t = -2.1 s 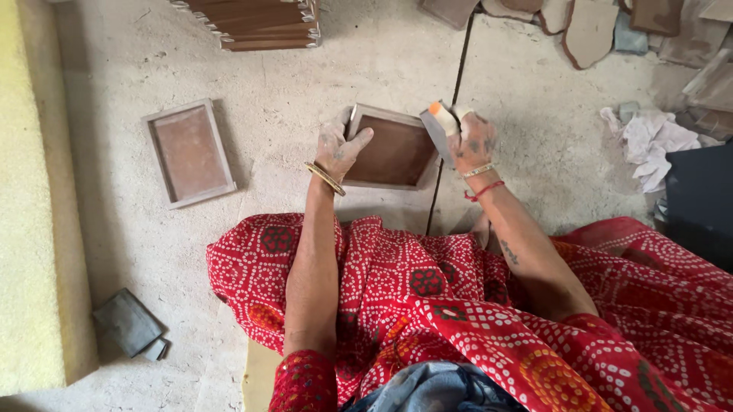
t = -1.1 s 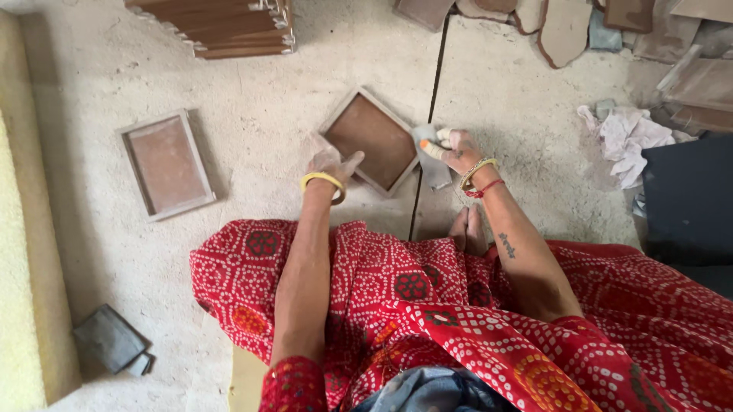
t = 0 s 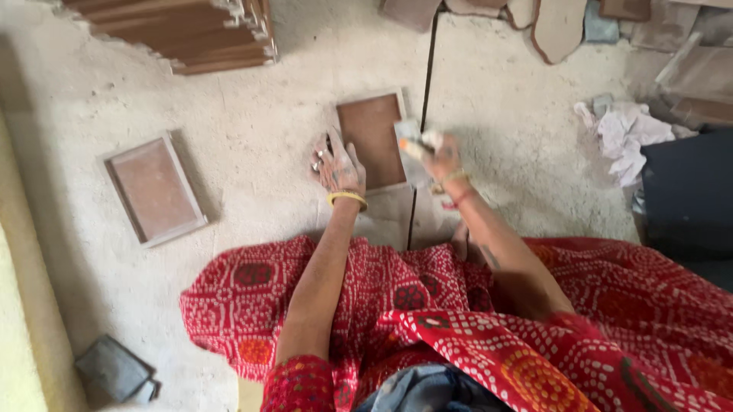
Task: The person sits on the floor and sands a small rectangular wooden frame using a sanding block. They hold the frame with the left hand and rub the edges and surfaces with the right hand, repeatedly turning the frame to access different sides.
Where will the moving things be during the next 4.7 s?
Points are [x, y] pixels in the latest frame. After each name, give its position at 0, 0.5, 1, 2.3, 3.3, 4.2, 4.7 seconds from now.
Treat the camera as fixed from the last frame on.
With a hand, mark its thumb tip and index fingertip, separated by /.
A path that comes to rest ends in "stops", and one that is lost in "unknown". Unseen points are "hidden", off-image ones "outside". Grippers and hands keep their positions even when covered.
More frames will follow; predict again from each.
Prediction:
small rectangular wooden tray frame: [373, 143] [375, 144] [376, 142] [374, 137] [378, 133] [361, 132] [366, 142]
grey sandpaper block: [411, 151] [396, 103] [405, 116] [422, 165] [424, 175] [426, 151] [415, 142]
left hand: [352, 142]/[330, 124] [352, 142]/[331, 122] [346, 141]/[335, 120] [348, 137]/[332, 117] [355, 129]/[332, 103] [339, 130]/[302, 109] [342, 147]/[317, 121]
right hand: [403, 140]/[414, 138] [396, 76]/[414, 65] [404, 98]/[416, 76] [421, 155]/[428, 141] [413, 166]/[427, 165] [418, 141]/[430, 145] [418, 126]/[422, 114]

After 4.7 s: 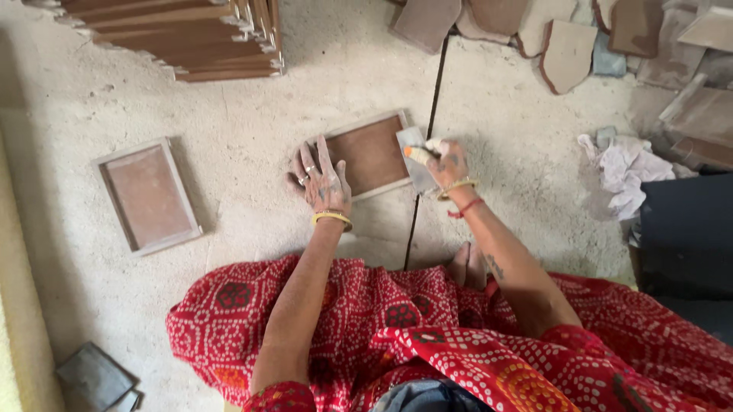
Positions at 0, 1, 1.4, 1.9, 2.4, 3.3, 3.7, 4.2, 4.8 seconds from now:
grey sandpaper block: [416, 159] [415, 152] [409, 133] [428, 165] [410, 139] [402, 117] [398, 107] [422, 164] [422, 166]
left hand: [342, 161]/[318, 133] [343, 161]/[317, 136] [342, 154]/[322, 126] [334, 147]/[305, 126] [336, 153]/[304, 132] [336, 150]/[306, 129] [337, 147]/[305, 126] [339, 145]/[308, 124] [339, 127]/[318, 101]
right hand: [419, 144]/[424, 132] [410, 142]/[418, 139] [419, 124]/[418, 113] [429, 156]/[437, 151] [413, 129]/[419, 124] [400, 104]/[410, 96] [402, 93]/[416, 74] [424, 150]/[436, 140] [423, 157]/[432, 142]

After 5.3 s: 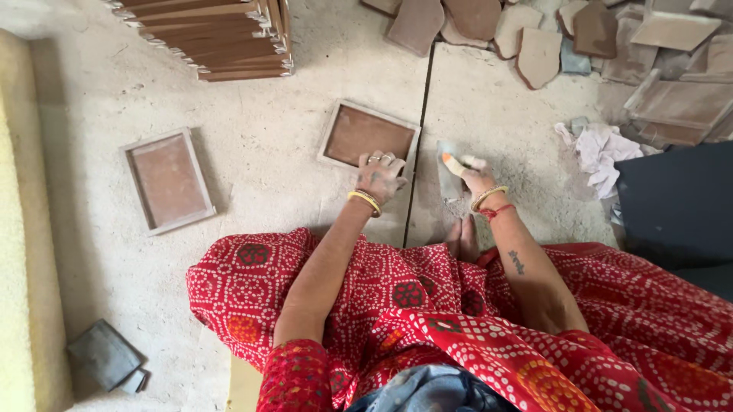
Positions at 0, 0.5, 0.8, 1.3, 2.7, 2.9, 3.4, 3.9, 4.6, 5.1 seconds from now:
small rectangular wooden tray frame: [370, 138] [359, 154] [366, 151] [370, 155] [369, 151] [372, 147] [356, 149] [347, 158] [344, 144] [345, 151]
grey sandpaper block: [449, 172] [429, 168] [416, 177] [393, 133] [407, 157] [418, 186] [436, 145] [405, 148] [404, 165] [397, 157]
left hand: [413, 180]/[409, 159] [342, 159]/[319, 132] [354, 148]/[321, 126] [347, 153]/[324, 131] [349, 141]/[322, 121] [347, 135]/[326, 116] [340, 124]/[338, 102] [349, 131]/[347, 110] [313, 136]/[286, 117] [312, 141]/[289, 121]
right hand: [445, 156]/[444, 160] [422, 155]/[425, 153] [410, 165]/[416, 158] [397, 120]/[408, 104] [406, 145]/[418, 133] [417, 176]/[421, 166] [435, 132]/[435, 133] [392, 134]/[405, 136] [395, 156]/[405, 158] [391, 142]/[400, 139]

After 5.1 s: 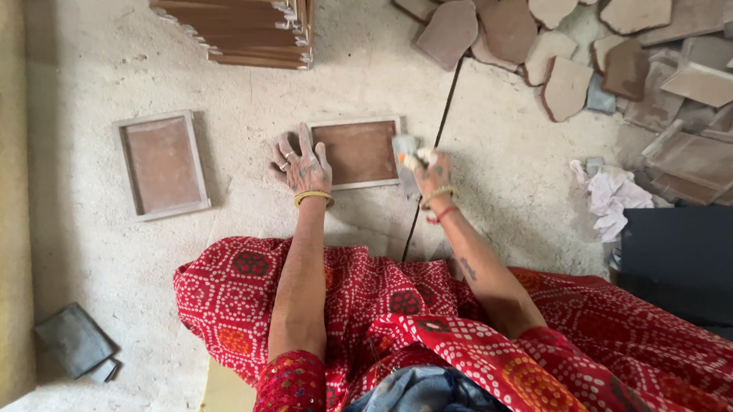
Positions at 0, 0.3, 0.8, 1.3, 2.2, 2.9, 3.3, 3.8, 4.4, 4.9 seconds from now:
small rectangular wooden tray frame: [355, 153] [357, 156] [356, 155] [356, 153] [354, 148] [368, 151] [362, 157] [366, 170] [362, 158] [344, 144]
grey sandpaper block: [407, 166] [408, 167] [406, 152] [404, 155] [406, 156] [427, 175] [403, 138] [370, 124] [416, 143] [432, 167]
left hand: [322, 138]/[301, 115] [322, 142]/[303, 119] [322, 143]/[303, 123] [320, 142]/[302, 122] [320, 132]/[299, 113] [347, 124]/[342, 98] [350, 135]/[346, 109] [361, 157]/[352, 136] [350, 137]/[333, 119] [323, 122]/[301, 112]
right hand: [403, 150]/[413, 148] [401, 154]/[411, 150] [405, 133]/[413, 126] [401, 142]/[409, 139] [406, 146]/[412, 139] [421, 175]/[432, 173] [413, 136]/[411, 128] [376, 116]/[374, 111] [412, 139]/[411, 135] [438, 144]/[440, 136]

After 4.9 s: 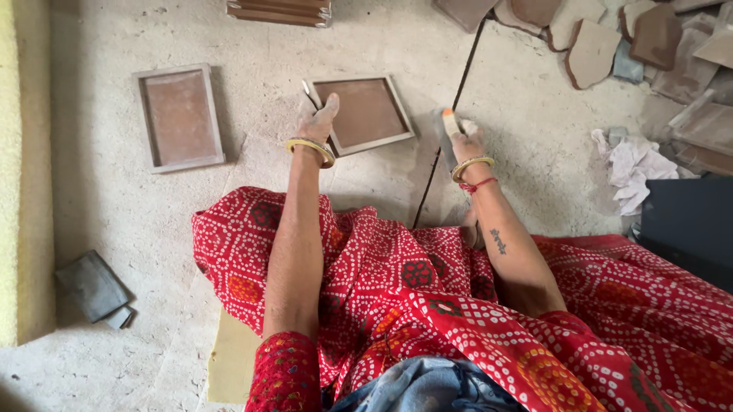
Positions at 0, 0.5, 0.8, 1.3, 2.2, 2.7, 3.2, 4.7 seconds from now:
small rectangular wooden tray frame: [360, 112] [371, 118] [373, 121] [374, 125] [375, 124] [374, 123] [382, 121] [388, 118]
grey sandpaper block: [448, 141] [413, 135] [404, 116] [408, 127] [407, 119] [410, 124] [427, 107] [430, 147]
left hand: [339, 87]/[318, 79] [361, 94]/[327, 74] [367, 101]/[332, 83] [370, 101]/[327, 85] [370, 105]/[333, 84] [368, 104]/[331, 85] [372, 103]/[338, 81] [385, 97]/[348, 74]
right hand: [455, 117]/[457, 110] [407, 137]/[420, 122] [401, 118]/[415, 115] [401, 123]/[402, 120] [397, 109]/[408, 109] [397, 108]/[410, 113] [420, 108]/[432, 103] [424, 158]/[441, 155]

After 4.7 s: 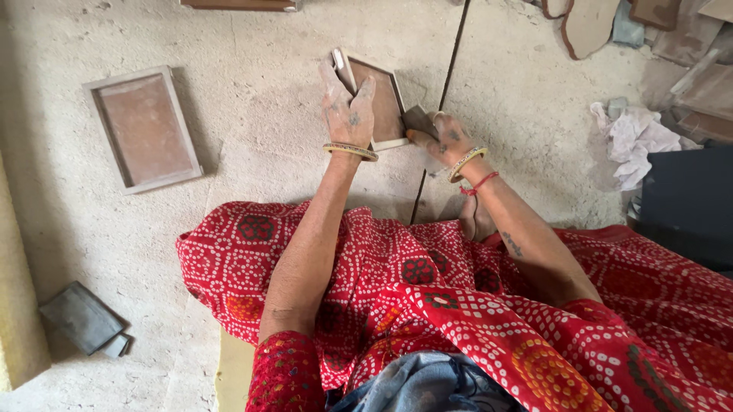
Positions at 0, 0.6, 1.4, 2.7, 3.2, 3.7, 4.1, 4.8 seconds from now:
small rectangular wooden tray frame: [373, 103] [375, 105] [371, 109] [374, 107] [377, 108] [374, 108] [375, 109] [371, 124]
grey sandpaper block: [420, 127] [422, 134] [416, 134] [427, 142] [406, 105] [405, 104] [433, 146] [408, 145]
left hand: [369, 81]/[326, 57] [372, 82]/[328, 57] [363, 87]/[325, 62] [370, 84]/[327, 59] [372, 89]/[335, 63] [372, 86]/[328, 64] [355, 64]/[345, 67] [350, 82]/[344, 77]
right hand: [415, 140]/[432, 135] [408, 135]/[413, 134] [402, 120]/[411, 129] [413, 129]/[422, 135] [393, 82]/[405, 84] [389, 82]/[408, 85] [417, 133]/[435, 122] [391, 136]/[412, 141]

